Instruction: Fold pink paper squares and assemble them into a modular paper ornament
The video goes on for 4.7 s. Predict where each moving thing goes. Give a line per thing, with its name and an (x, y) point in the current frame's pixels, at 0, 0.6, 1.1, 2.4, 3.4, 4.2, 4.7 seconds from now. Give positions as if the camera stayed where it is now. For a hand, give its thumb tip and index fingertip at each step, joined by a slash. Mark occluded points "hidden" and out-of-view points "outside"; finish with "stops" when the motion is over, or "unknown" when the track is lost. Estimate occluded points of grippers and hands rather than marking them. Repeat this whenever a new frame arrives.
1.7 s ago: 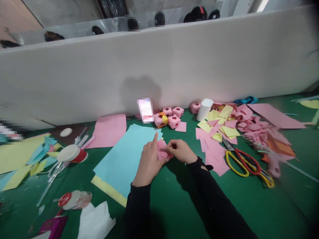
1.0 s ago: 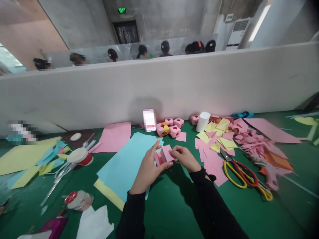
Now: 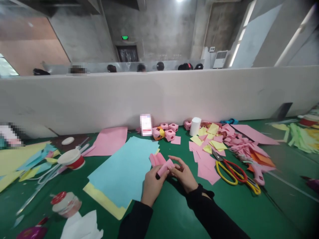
folded pink paper piece: (165, 168) (168, 176) (167, 174) (170, 178) (169, 179) (169, 178) (167, 177)
left hand: (167, 171)/(168, 172) (173, 177)/(172, 186) (170, 174)/(168, 182) (170, 173)/(166, 187) (169, 171)/(164, 182) (169, 170)/(166, 180) (165, 168)/(164, 175)
right hand: (169, 169)/(169, 159) (168, 172)/(168, 173) (169, 169)/(169, 174) (170, 170)/(172, 176) (170, 168)/(171, 176) (170, 168)/(173, 178) (169, 171)/(173, 181)

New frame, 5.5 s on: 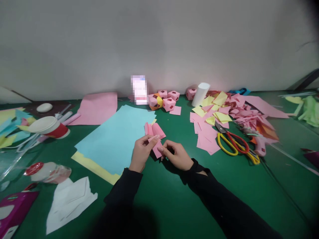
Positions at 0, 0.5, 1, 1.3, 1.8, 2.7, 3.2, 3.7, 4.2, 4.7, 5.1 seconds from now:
folded pink paper piece: (158, 148) (159, 145) (164, 149) (161, 151) (162, 150) (167, 135) (166, 127) (165, 128) (161, 131) hidden hidden
left hand: (160, 137)/(157, 143) (159, 137)/(155, 142) (165, 143)/(162, 147) (165, 143)/(161, 151) (164, 143)/(161, 151) (162, 139)/(161, 147) (146, 132)/(142, 129) (153, 138)/(148, 130) (152, 140)/(149, 131) (150, 140)/(143, 118) (151, 135)/(144, 115)
right hand: (158, 147)/(164, 154) (163, 141)/(165, 148) (167, 138)/(168, 143) (165, 139)/(164, 144) (166, 137)/(165, 142) (167, 136)/(170, 136) (170, 125)/(170, 121) (167, 126)/(167, 123) (161, 127)/(158, 129) (163, 125)/(159, 124) (150, 127)/(151, 129)

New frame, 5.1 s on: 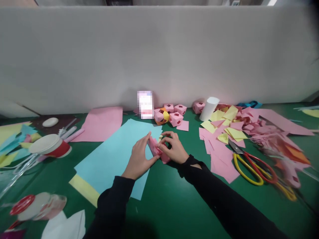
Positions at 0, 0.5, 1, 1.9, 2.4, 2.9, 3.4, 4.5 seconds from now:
folded pink paper piece: (156, 145) (155, 144) (159, 139) (162, 136) (160, 136) (161, 133) (158, 135) (159, 139)
small stack of folded pink papers: (154, 147) (153, 147) (153, 146) (159, 146) (158, 145) (154, 155) stops
left hand: (158, 154)/(152, 132) (158, 153)/(152, 131) (160, 153)/(151, 130) (169, 145)/(160, 126) (166, 143)/(159, 128) (162, 140)/(150, 124) (157, 135)/(149, 126) (157, 135)/(154, 127)
right hand: (158, 145)/(159, 146) (158, 146)/(159, 149) (164, 139)/(165, 144) (166, 136)/(165, 142) (166, 136)/(166, 142) (167, 133)/(168, 140) (163, 138)/(165, 127) (159, 144)/(158, 132)

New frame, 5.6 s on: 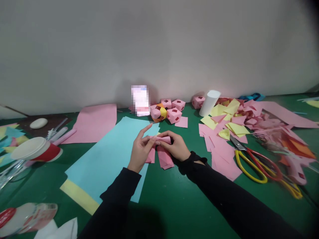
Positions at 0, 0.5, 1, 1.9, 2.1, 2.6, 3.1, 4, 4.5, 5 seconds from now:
left hand: (157, 137)/(152, 125) (159, 138)/(155, 129) (157, 136)/(156, 134) (157, 136)/(156, 136) (157, 136)/(156, 136) (157, 136)/(156, 136) (157, 136)/(156, 136) (159, 138)/(156, 144) stops
right hand: (156, 142)/(158, 139) (159, 139)/(160, 135) (160, 138)/(160, 133) (160, 138)/(160, 133) (161, 138)/(161, 132) (161, 138)/(161, 132) (161, 138)/(161, 132) (158, 143)/(157, 134) (157, 145)/(157, 134) (160, 137)/(162, 140)

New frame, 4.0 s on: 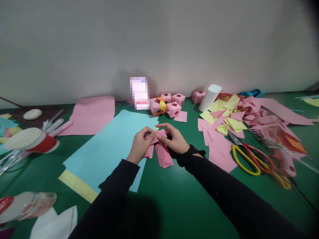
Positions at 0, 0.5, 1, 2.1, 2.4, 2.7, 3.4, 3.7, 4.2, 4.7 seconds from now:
folded pink paper piece: (159, 136) (159, 136) (157, 136) (158, 136) (159, 134) (159, 134) (160, 132) (160, 132) (161, 128) (179, 152)
left hand: (158, 131)/(155, 137) (158, 131)/(156, 137) (158, 131)/(155, 135) (159, 132)/(157, 136) (159, 131)/(156, 136) (159, 131)/(156, 136) (157, 130)/(156, 133) (157, 130)/(155, 134) (154, 127)/(153, 130) (153, 158)/(147, 138)
right hand: (157, 137)/(155, 128) (156, 138)/(156, 128) (159, 131)/(160, 133) (162, 127)/(161, 132) (164, 126)/(162, 131) (164, 125)/(161, 129) (166, 123)/(164, 128) (166, 123)/(164, 128) (167, 123)/(168, 123) (177, 142)/(174, 141)

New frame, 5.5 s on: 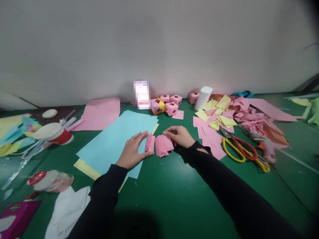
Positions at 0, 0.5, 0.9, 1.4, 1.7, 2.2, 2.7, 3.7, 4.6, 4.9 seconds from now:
folded pink paper piece: hidden hidden (148, 141) (150, 138) (154, 138) (155, 137) (159, 128) (160, 125) stops
small stack of folded pink papers: (150, 144) (150, 144) (147, 143) (150, 141) (152, 142) (154, 140) (146, 133) hidden hidden hidden
left hand: (153, 152)/(149, 131) (153, 153)/(148, 130) (152, 150)/(146, 128) (154, 145)/(142, 124) (157, 146)/(149, 126) (158, 145)/(149, 124) (155, 141)/(145, 124) (163, 128)/(158, 120) (159, 126)/(155, 122) (159, 126)/(154, 120)
right hand: (163, 133)/(163, 136) (165, 134)/(163, 134) (163, 138)/(160, 137) (154, 133)/(156, 136) (154, 135)/(157, 137) (155, 134)/(156, 137) (161, 125)/(162, 131) (163, 124)/(162, 126) (161, 127)/(160, 125) (160, 127)/(160, 125)

